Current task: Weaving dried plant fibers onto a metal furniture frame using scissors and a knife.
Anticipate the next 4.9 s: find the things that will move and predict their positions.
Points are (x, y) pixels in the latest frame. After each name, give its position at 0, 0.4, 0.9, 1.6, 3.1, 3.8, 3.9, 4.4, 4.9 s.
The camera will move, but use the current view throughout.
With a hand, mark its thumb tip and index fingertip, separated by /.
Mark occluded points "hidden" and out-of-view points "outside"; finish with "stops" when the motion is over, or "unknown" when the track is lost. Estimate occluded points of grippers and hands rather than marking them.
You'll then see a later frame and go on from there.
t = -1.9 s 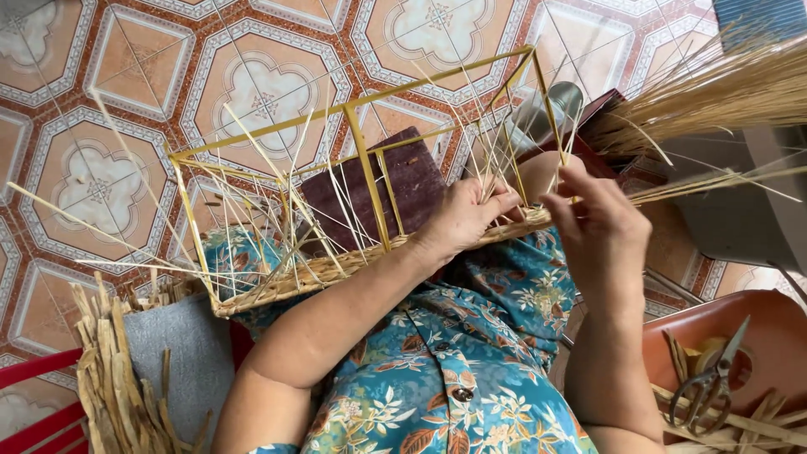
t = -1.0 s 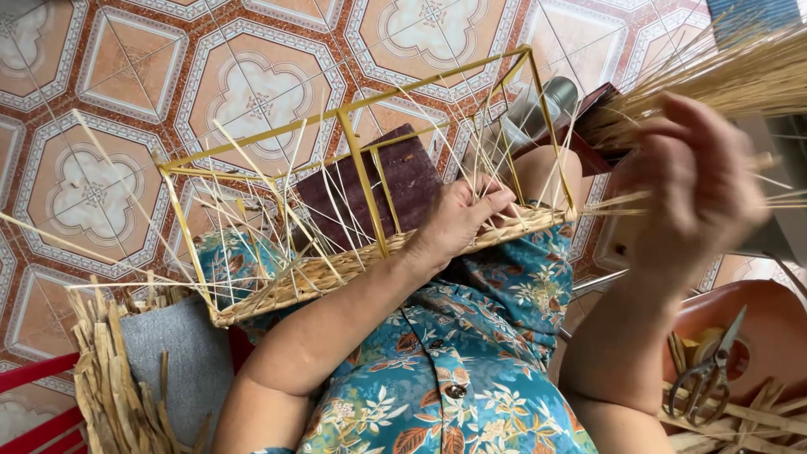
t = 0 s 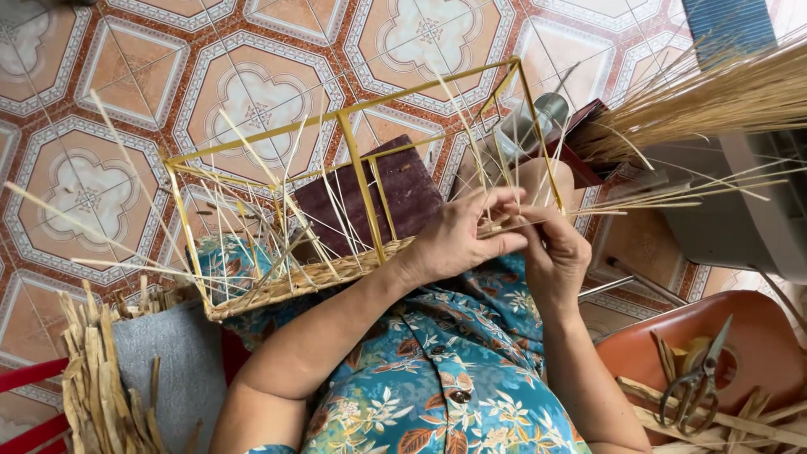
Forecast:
yellow metal basket frame with woven base: (366, 202) (379, 211) (378, 182) (380, 187) hidden outside outside (276, 51) (412, 59)
small dark wooden stool: (371, 199) (371, 199) (371, 199) (371, 199) (373, 206) (391, 175) (301, 191) stops
left hand: (521, 250)/(523, 197) (499, 255)/(502, 233) (482, 259)/(494, 240) (448, 242)/(451, 212) unknown
right hand: (519, 220)/(518, 203) (515, 213)/(522, 194) (534, 227)/(531, 214) (541, 248)/(540, 225) (421, 184)/(423, 181) (417, 233)/(418, 206) (409, 211)/(402, 203) (558, 42)/(535, 15) (626, 129)/(620, 125)

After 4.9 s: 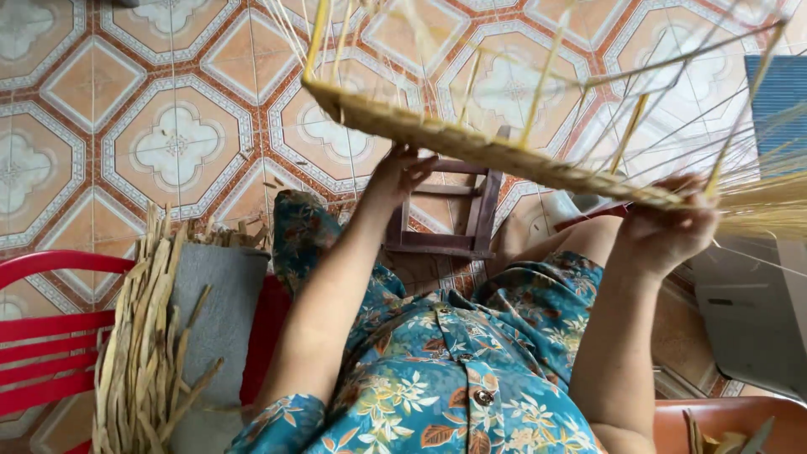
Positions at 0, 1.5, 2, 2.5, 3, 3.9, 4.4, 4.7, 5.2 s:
yellow metal basket frame with woven base: (517, 95) (458, 168) (468, 171) (469, 170) (464, 170) (460, 159) (465, 157) stops
left hand: (413, 147)/(413, 136) (362, 255)/(337, 208) (380, 204)/(386, 207) (416, 192)/(420, 191) (410, 154)/(419, 158) (419, 228)/(420, 209) (420, 230)/(409, 224) (426, 237)/(411, 229) (422, 231)/(416, 218)

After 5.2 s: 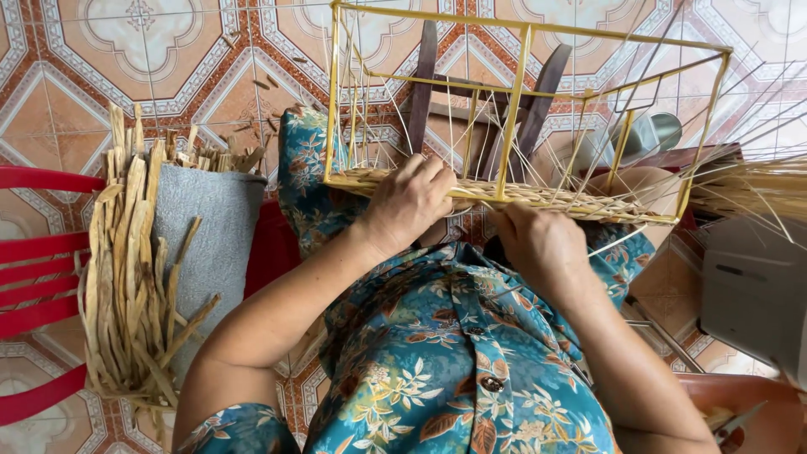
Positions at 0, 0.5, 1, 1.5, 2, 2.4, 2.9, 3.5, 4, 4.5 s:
yellow metal basket frame with woven base: (517, 120) (515, 117) (510, 117) (542, 138) (515, 131) (506, 130) (487, 129) (524, 123) (518, 118) (515, 115)
left hand: (447, 198)/(443, 183) (461, 162)/(445, 173) (444, 72)/(453, 85) (449, 209)/(454, 198) (568, 196)/(556, 183) (561, 154)/(565, 158) (591, 197)/(581, 187) (621, 181)/(633, 190) (598, 216)/(605, 198) (604, 225)/(603, 215)
right hand: (489, 214)/(506, 223) (486, 214)/(483, 227) (528, 299)/(513, 274) (568, 278)/(563, 265) (581, 238)/(644, 215) (605, 163)/(601, 160) (612, 100)/(586, 110) (658, 122)/(653, 86) (615, 223)/(608, 182) (632, 230)/(634, 224)

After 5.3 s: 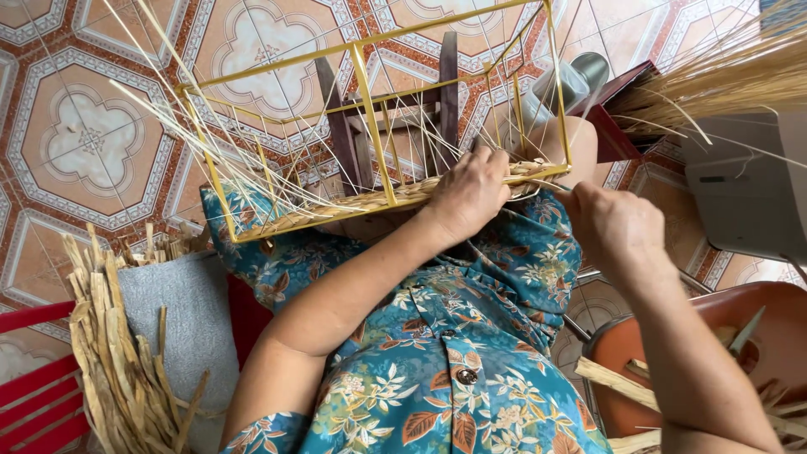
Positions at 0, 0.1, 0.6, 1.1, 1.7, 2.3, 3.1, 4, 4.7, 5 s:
yellow metal basket frame with woven base: (376, 129) (373, 129) (371, 122) (362, 125) (369, 123) (368, 132) (370, 137) (380, 157) (385, 167) (389, 170)
left hand: (501, 184)/(498, 169) (504, 185)/(501, 177) (508, 139)/(498, 143) (489, 107)/(480, 123) (403, 188)/(382, 127) (426, 192)/(417, 173) (425, 189)/(417, 191) (425, 203)/(421, 181) (372, 217)/(361, 225) (369, 215)/(360, 211)
right hand: (554, 194)/(584, 213) (547, 190)/(571, 208) (557, 176)/(540, 187) (550, 207)/(534, 209) (551, 183)/(559, 163) (524, 163)/(526, 156) (552, 159)/(548, 143) (593, 145)/(584, 133) (574, 218)/(565, 210) (577, 218)/(569, 210)

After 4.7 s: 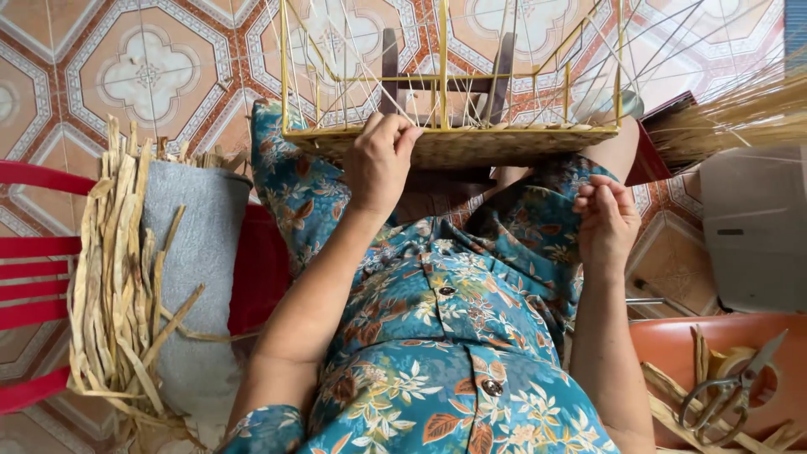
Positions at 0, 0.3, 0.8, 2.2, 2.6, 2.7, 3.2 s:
yellow metal basket frame with woven base: (444, 78) (448, 76) (454, 75) (450, 78) (430, 83) (426, 84) (418, 85)
metal scissors: (734, 388) (734, 388) (734, 388) (756, 375) outside (702, 313) (627, 211)
left hand: (419, 126)/(407, 132) (419, 117)/(413, 109) (441, 97)/(439, 88) (414, 134)/(413, 134) (521, 148)/(527, 151) (525, 141)/(528, 147) (534, 149)/(536, 151)
right hand: (605, 187)/(597, 179) (608, 186)/(601, 177) (610, 185)/(601, 177) (736, 403)/(764, 413) (746, 373)/(761, 321) (703, 343)/(704, 292) (634, 228)/(621, 195)

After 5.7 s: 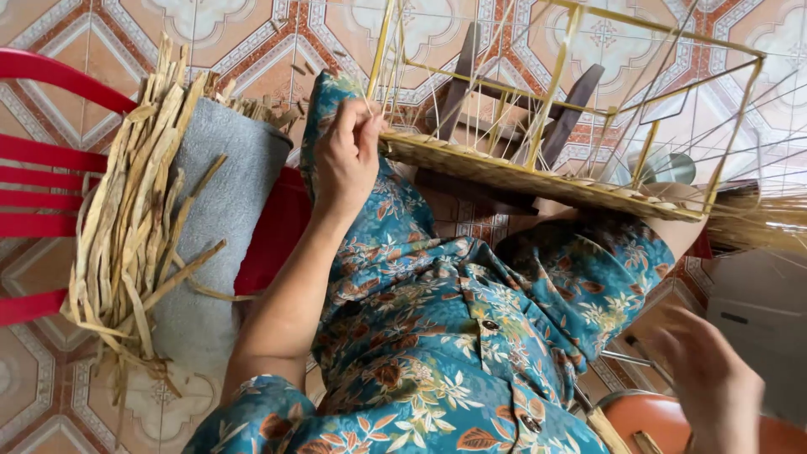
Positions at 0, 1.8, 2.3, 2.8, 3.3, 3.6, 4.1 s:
yellow metal basket frame with woven base: (552, 120) (551, 107) (533, 101) (528, 98) (565, 97) (508, 106) (492, 106)
metal scissors: hidden (609, 322) (445, 191) (442, 185) (481, 250) (532, 269) (581, 297)
left hand: (375, 115)/(372, 112) (375, 147)/(373, 147) (367, 148)/(363, 149) (371, 149)/(367, 150) (412, 122)/(398, 86) (363, 118)/(364, 119) (355, 130)/(348, 131)
right hand: (662, 339)/(671, 315) (602, 415)/(587, 355) (454, 207)/(442, 183) (449, 199)/(438, 177) (476, 266)/(465, 234) (541, 288)/(527, 258) (577, 320)/(577, 280)

